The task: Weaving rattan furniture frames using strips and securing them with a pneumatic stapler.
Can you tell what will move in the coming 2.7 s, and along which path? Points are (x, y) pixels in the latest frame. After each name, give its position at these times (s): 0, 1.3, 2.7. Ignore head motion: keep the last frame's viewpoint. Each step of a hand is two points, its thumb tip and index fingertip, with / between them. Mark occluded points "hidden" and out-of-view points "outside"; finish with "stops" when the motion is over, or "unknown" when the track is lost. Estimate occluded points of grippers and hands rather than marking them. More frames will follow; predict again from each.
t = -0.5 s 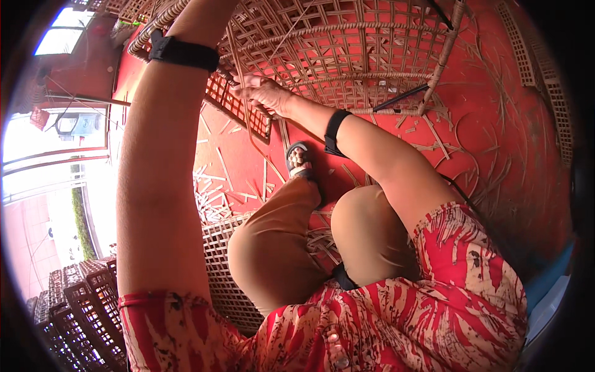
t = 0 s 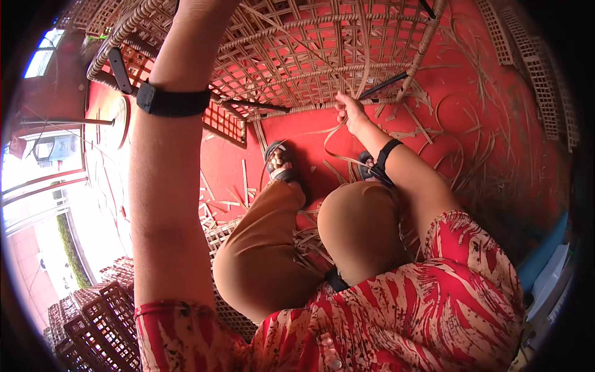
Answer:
woven rattan furniture frame: (284, 56) outside (218, 160)
left hand: outside (200, 111)/(209, 115) (67, 40)/(74, 47)

